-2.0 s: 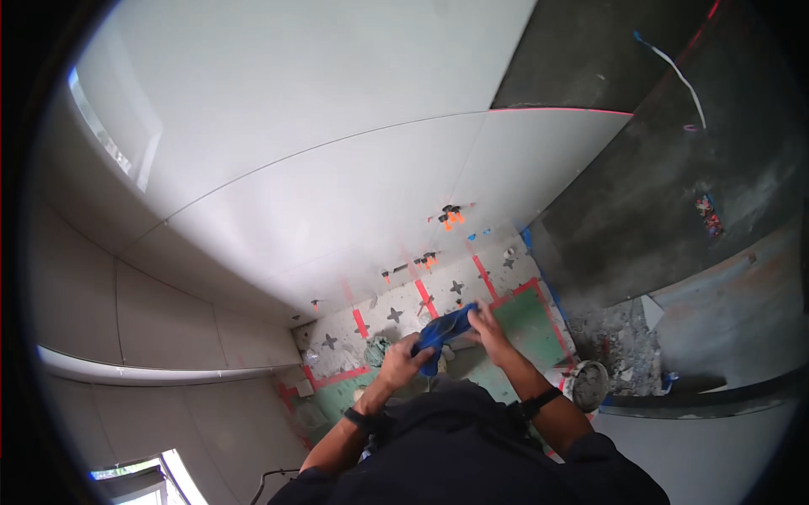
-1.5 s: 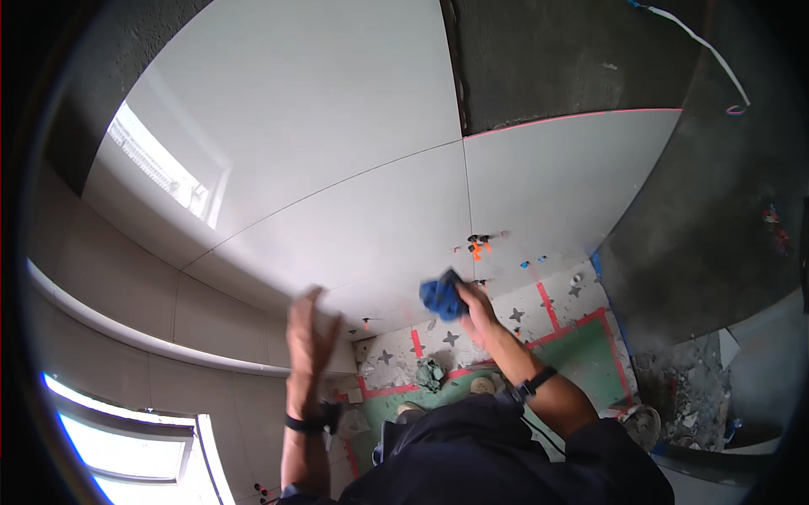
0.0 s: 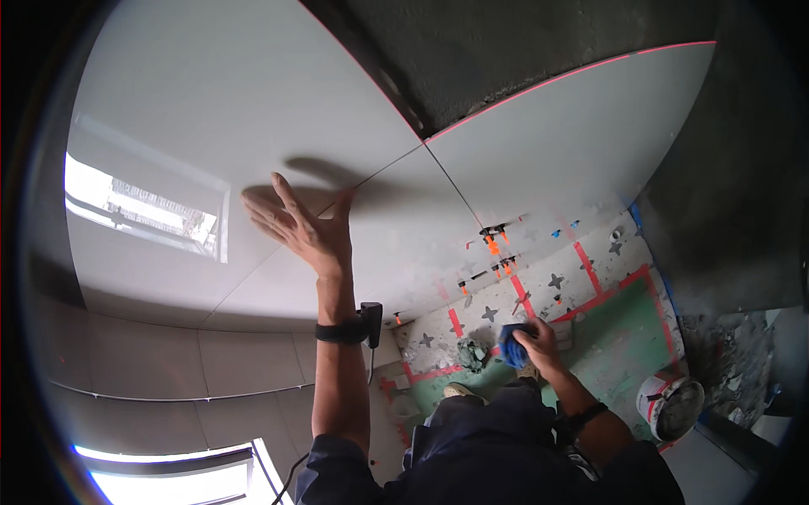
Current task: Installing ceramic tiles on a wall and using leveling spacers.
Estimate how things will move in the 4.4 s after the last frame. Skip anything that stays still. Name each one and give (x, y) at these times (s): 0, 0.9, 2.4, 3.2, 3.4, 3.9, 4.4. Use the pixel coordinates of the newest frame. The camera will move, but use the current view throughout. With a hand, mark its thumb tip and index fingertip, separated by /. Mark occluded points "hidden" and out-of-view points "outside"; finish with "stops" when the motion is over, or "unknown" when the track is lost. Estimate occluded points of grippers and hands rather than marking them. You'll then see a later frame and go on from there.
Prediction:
blue cloth: (513, 345) (520, 358) (543, 357) (546, 363) (545, 358) (541, 353) (541, 362)
left hand: (357, 190)/(275, 172) (418, 157)/(337, 131) (410, 156)/(316, 148) (414, 157)/(330, 145) (402, 151)/(314, 149) (425, 154)/(347, 146) (179, 150)/(127, 163)
right hand: (516, 333)/(522, 329) (519, 351)/(528, 340) (542, 352)/(551, 342) (546, 356)/(555, 347) (544, 352)/(555, 340) (538, 347)/(547, 335) (561, 354)/(572, 332)

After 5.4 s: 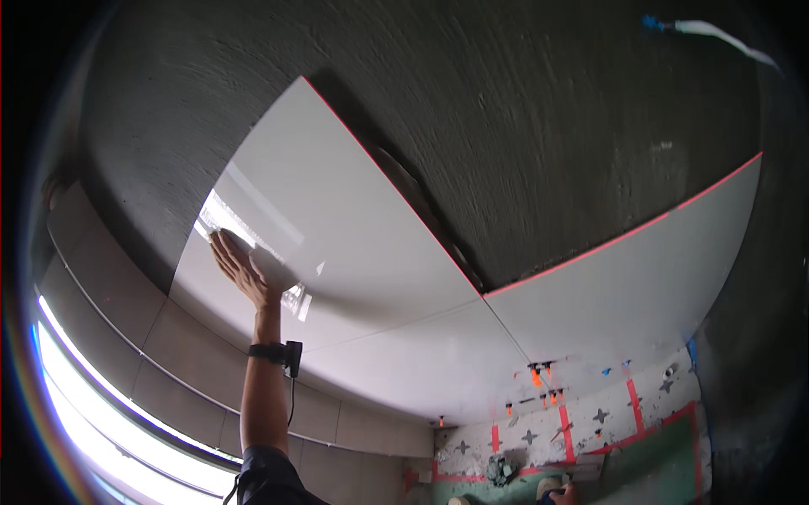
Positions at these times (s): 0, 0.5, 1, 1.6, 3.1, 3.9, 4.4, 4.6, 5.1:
blue cloth: (549, 497) outside outside (567, 482) (565, 504) stops
left hand: (254, 250)/(221, 232) (391, 315)/(349, 296) (299, 350)/(269, 346) (304, 358)/(285, 354) (416, 484)/(416, 486) (426, 471)/(422, 466) outside outside outside
right hand: (552, 491)/(564, 482) outside (560, 502)/(574, 495) (483, 490)/(496, 479) outside outside outside outside outside

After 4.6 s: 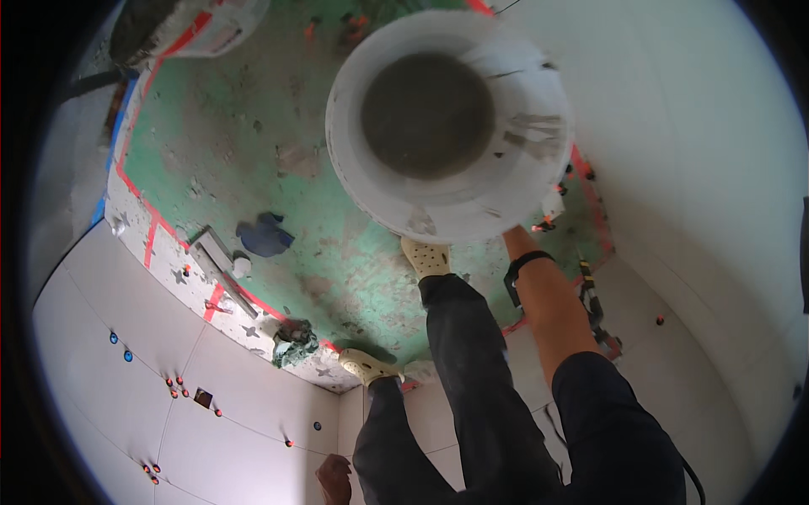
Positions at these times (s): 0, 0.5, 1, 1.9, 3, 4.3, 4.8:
black and orange leveling spacer: hidden hidden (499, 255) outside outside outside outside
left hand: (342, 459)/(346, 460) (369, 440)/(369, 436) (365, 442)/(367, 435) outside outside outside outside
right hand: (477, 199)/(481, 186) (509, 212)/(510, 198) (491, 265)/(503, 254) outside outside outside outside

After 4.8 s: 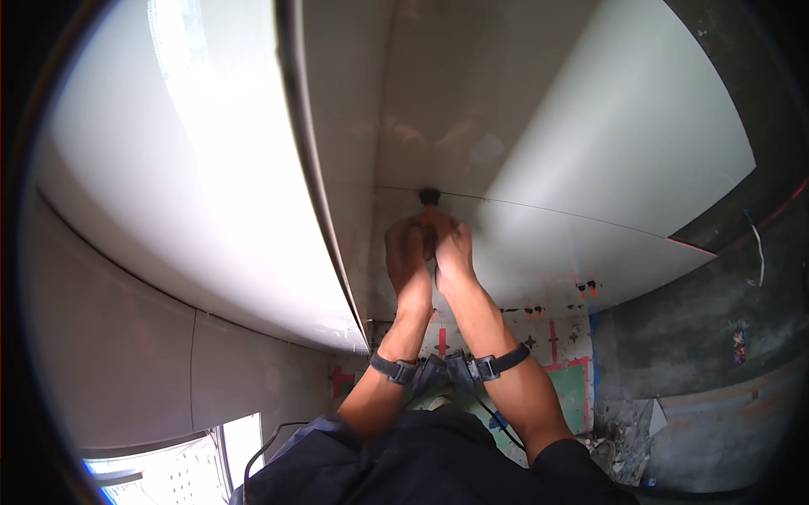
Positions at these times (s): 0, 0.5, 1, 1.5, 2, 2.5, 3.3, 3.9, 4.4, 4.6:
black and orange leveling spacer: (430, 201) (424, 200) (420, 197) (420, 195) (423, 197) (426, 193) (424, 195) (418, 200) (325, 175) (321, 167)
left hand: (412, 233)/(416, 221) (426, 216)/(415, 210) (419, 218)/(411, 219) (418, 221)/(411, 219) (424, 218)/(417, 218) (427, 220)/(419, 219) (429, 214)/(419, 226) (416, 216)/(404, 231) (332, 185)/(325, 179) (333, 173)/(316, 168)
right hand: (434, 207)/(421, 222) (426, 205)/(416, 215) (416, 195)/(415, 220) (422, 197)/(422, 219) (430, 198)/(419, 204) (425, 187)/(437, 208) (428, 191)/(424, 212) (437, 205)/(412, 222) (518, 417)/(515, 421) (506, 426)/(501, 431)

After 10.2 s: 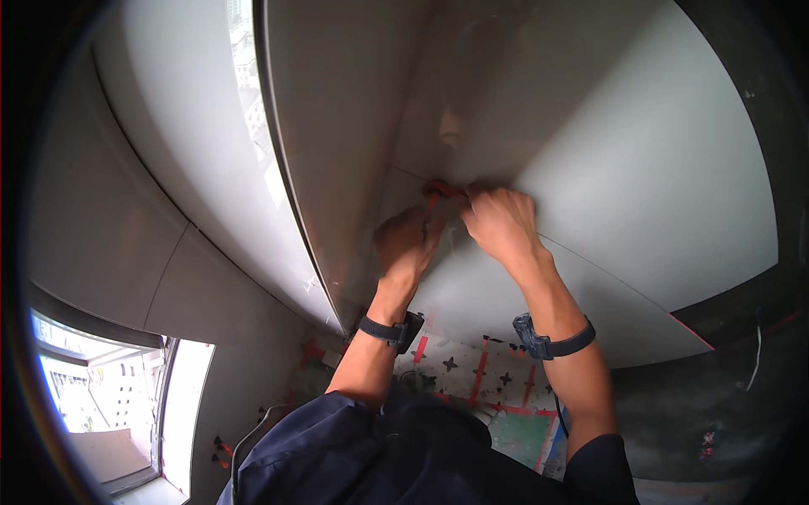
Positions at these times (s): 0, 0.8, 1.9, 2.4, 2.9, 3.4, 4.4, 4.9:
red plastic spacer wrench: (453, 193) (449, 196) (437, 238) (509, 378) (560, 365) (563, 380) (540, 432) (507, 467)
left hand: (442, 213)/(425, 225) (434, 203)/(424, 227) (412, 233)/(396, 203) (372, 208)/(356, 189) (582, 246)/(601, 220) (608, 290)/(620, 266) (602, 239)/(612, 193) (582, 251)/(594, 210)
right hand: (464, 199)/(477, 204) (457, 206)/(463, 213) (453, 260)/(451, 262) (509, 397)/(507, 402) (559, 381)/(561, 381) (563, 395)/(564, 394) (533, 445)/(530, 448) (503, 473)/(507, 468)

